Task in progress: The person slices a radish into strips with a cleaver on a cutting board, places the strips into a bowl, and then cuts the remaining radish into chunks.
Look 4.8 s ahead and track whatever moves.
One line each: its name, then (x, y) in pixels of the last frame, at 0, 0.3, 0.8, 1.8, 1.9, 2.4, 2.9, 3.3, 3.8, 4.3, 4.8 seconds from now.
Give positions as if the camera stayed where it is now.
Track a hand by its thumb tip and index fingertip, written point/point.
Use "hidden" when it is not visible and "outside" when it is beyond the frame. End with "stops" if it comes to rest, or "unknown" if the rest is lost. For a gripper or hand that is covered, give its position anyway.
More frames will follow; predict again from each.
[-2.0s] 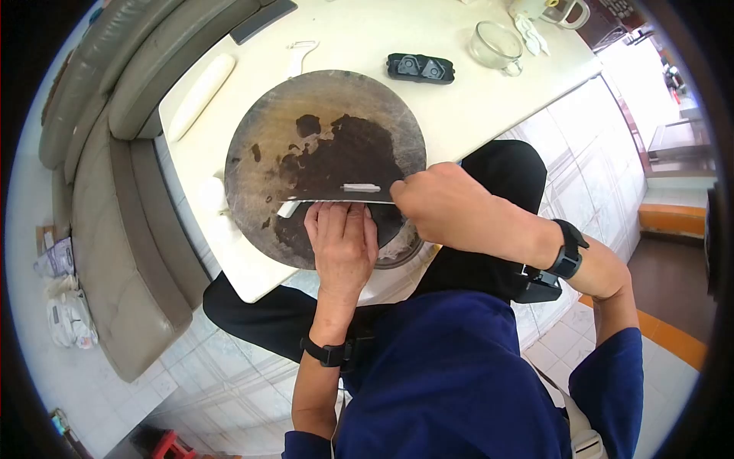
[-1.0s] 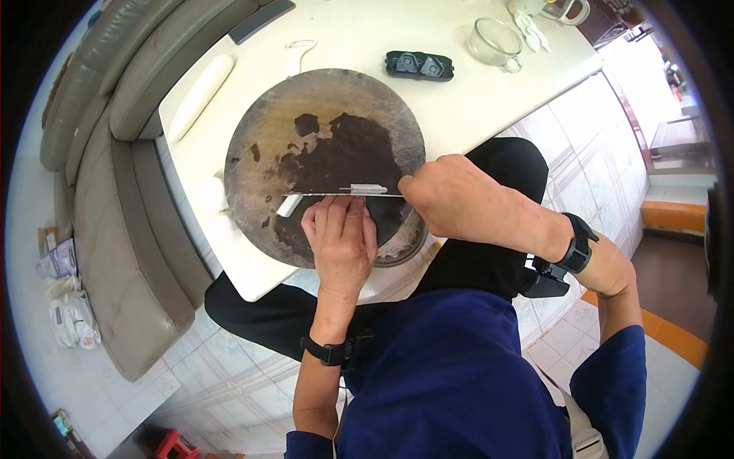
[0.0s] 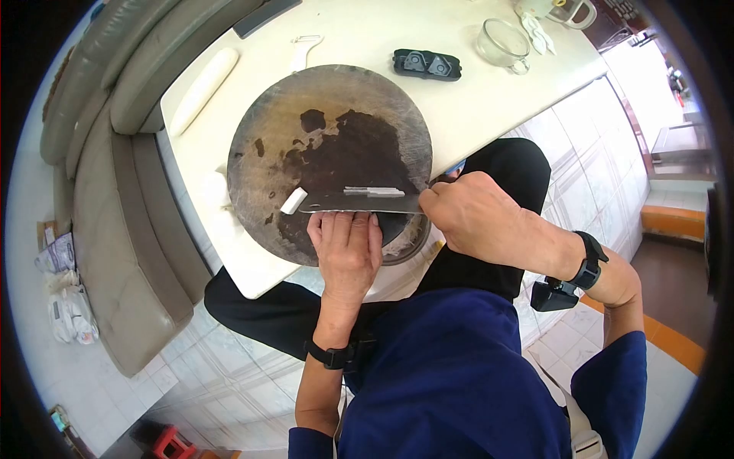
steel cleaver with black handle: (378, 204) (360, 203) (364, 207) (373, 212) (362, 211) (365, 214) (372, 213) (373, 215) (376, 215) (375, 216) (374, 207)
right hand: (448, 219)/(445, 212) (431, 221)/(425, 213) (430, 221)/(428, 214) (439, 228)/(435, 220) (430, 227)/(429, 220) (428, 228)/(428, 222) (437, 230)/(434, 221) (440, 230)/(438, 220) (443, 225)/(441, 219) (440, 224)/(439, 219) (434, 223)/(433, 219)

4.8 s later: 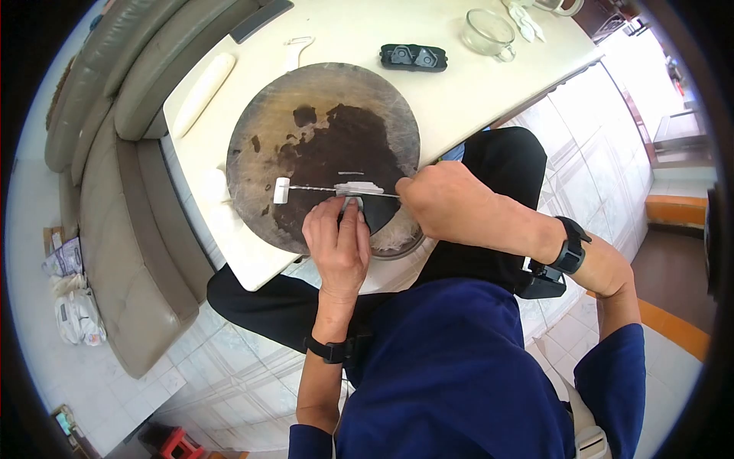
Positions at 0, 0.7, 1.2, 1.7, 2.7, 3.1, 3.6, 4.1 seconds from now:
steel cleaver with black handle: (362, 193) (359, 202) (366, 209) (354, 208) (351, 218) (340, 222) (356, 214) (360, 218)
bunch of thin white radish strips: (358, 189) (360, 192) (363, 198) (357, 194) (361, 199) (365, 203) stops
left hand: (359, 217)/(354, 202) (357, 218)/(353, 204) (357, 220)/(352, 211) (361, 226)/(354, 215) (363, 228)/(356, 219) (364, 234)/(357, 223) stops
right hand: (422, 207)/(420, 202) (424, 212)/(421, 205) (431, 220)/(429, 213) (419, 218)/(414, 210) (417, 233)/(411, 223) (394, 244)/(397, 240) (414, 236)/(414, 230) (410, 235)/(411, 227)

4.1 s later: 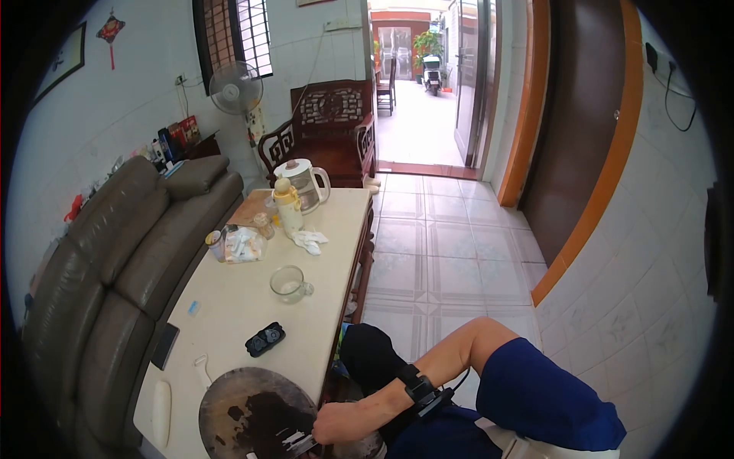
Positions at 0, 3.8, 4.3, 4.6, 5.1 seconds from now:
steel cleaver with black handle: (300, 449) hidden (265, 429) (265, 418) (296, 413)
bunch of thin white radish strips: (296, 441) hidden hidden (272, 452) outside

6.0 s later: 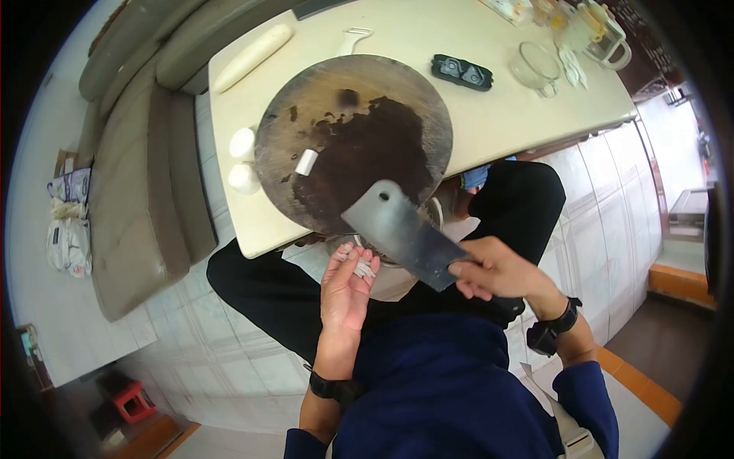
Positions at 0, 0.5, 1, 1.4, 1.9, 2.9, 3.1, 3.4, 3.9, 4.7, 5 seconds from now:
steel cleaver with black handle: (413, 241) (522, 143) (530, 148) (523, 140) (522, 138) (514, 138) (510, 133) (496, 138) (478, 142) (469, 151) (462, 150)
small white radish block: (306, 162) (306, 162) (306, 162) (306, 162) (307, 161) (357, 196) (353, 191) (346, 186) (343, 178) (339, 188) (341, 192)
left hand: (351, 253)/(349, 246) (373, 233)/(380, 233) (389, 241)/(392, 238) (389, 229)/(393, 228) (315, 165)/(309, 150) (350, 198)/(346, 172) (355, 203)/(356, 182) (354, 189)/(345, 169) (355, 188)/(349, 173) (353, 190)/(345, 174) (346, 209)/(338, 177)
right hand: (455, 267)/(457, 277) (542, 172)/(529, 176) (551, 179)/(537, 180) (544, 174)/(526, 172) (543, 173)/(525, 171) (530, 171)/(522, 178) (524, 171)/(522, 188) (506, 170)/(501, 172) (488, 172)/(485, 172) (478, 181)/(470, 168) (472, 186)/(468, 190)

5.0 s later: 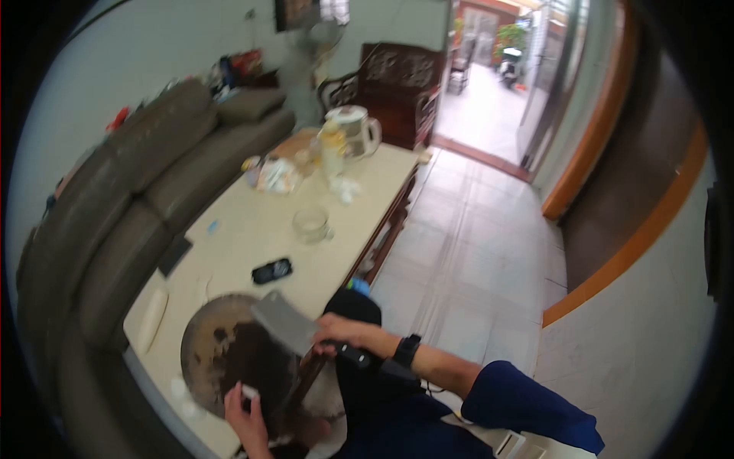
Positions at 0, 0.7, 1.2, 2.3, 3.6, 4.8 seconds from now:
steel cleaver with black handle: (291, 327) (271, 356) (263, 390) (259, 381) (243, 393) (245, 395)
small white radish block: (249, 392) (259, 391) (263, 392) (270, 399) (264, 392) (265, 392)
left hand: (257, 400)/(240, 385) (266, 395)/(250, 390) (270, 400)/(264, 394) stops
right hand: (312, 342)/(313, 345) (306, 365)/(296, 358) (305, 384)/(294, 375) (296, 376)/(287, 370) (279, 391)/(272, 385) (282, 393)/(277, 387)

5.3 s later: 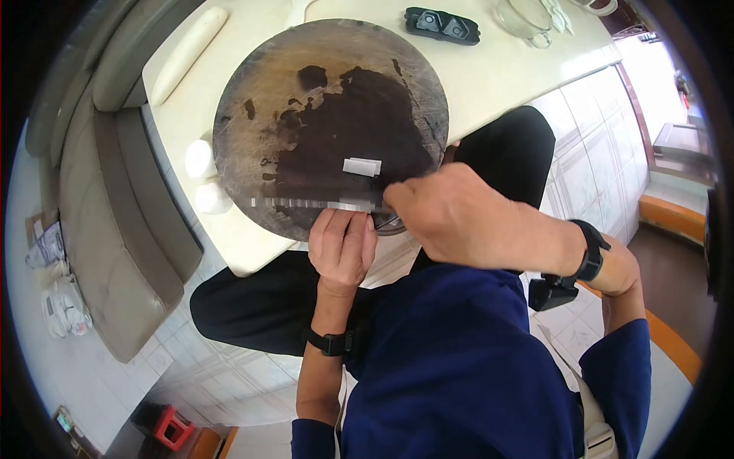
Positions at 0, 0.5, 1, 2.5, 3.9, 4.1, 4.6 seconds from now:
steel cleaver with black handle: (338, 203) (352, 218) (327, 206) (347, 187) (328, 211) (350, 155) (389, 122)
small white radish block: (351, 208) (352, 198) (350, 193) (351, 202) (347, 198) (352, 204) (358, 201)
right hand: (417, 219)/(414, 208) (430, 241)/(433, 231) (397, 225)/(391, 215) (408, 212)/(409, 205) (392, 231)/(393, 222) (394, 193)/(406, 195) (423, 161)/(433, 177)

